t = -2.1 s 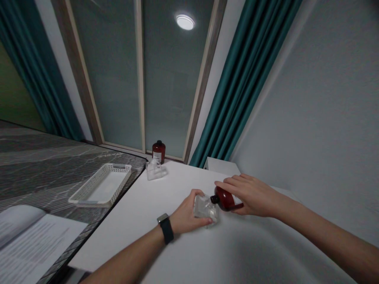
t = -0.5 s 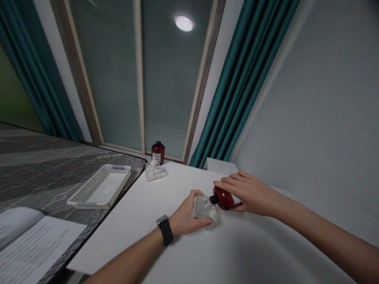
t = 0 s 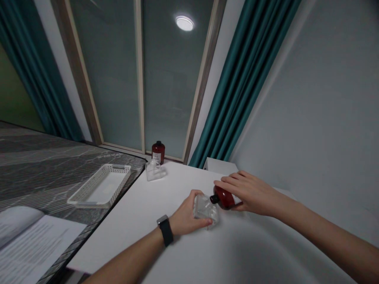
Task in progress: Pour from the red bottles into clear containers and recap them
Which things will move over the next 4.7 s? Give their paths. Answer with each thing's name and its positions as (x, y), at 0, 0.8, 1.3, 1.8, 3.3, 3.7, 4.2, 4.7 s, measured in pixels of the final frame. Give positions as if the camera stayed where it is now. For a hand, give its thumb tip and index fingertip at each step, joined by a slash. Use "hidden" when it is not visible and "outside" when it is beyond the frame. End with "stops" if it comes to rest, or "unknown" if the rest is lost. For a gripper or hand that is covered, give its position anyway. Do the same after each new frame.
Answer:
right hand: (229, 208)/(216, 187) (229, 204)/(214, 183) (229, 204)/(215, 185) (230, 202)/(215, 185) (233, 201)/(214, 184) (232, 200)/(213, 185) (233, 198)/(213, 184) (233, 195)/(213, 183)

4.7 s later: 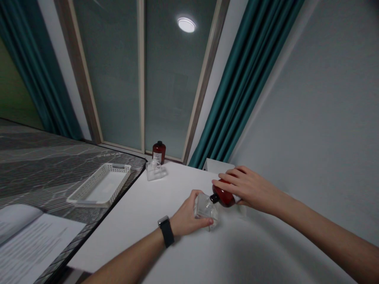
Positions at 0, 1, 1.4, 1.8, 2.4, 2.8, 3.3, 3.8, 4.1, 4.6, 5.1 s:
red bottle: (226, 192) (224, 195) (226, 193) (224, 199) (225, 204) (221, 201) (209, 183) stops
left hand: (213, 221)/(205, 199) (213, 223)/(203, 197) (212, 221)/(202, 197) (210, 218)/(201, 197) (208, 215)/(200, 197) (208, 218)/(200, 197) (204, 217)/(198, 198) (203, 218)/(197, 200) (203, 219)/(197, 200) (202, 221)/(201, 200) (195, 219)/(200, 198)
right hand: (233, 196)/(213, 184) (225, 207)/(213, 182) (222, 204)/(222, 176) (227, 199)/(226, 186) (229, 202)/(227, 190) (219, 202)/(226, 186) (206, 186)/(213, 172) (206, 187)/(218, 170) (214, 204)/(214, 188) (210, 216)/(209, 196) (209, 219)/(210, 194)

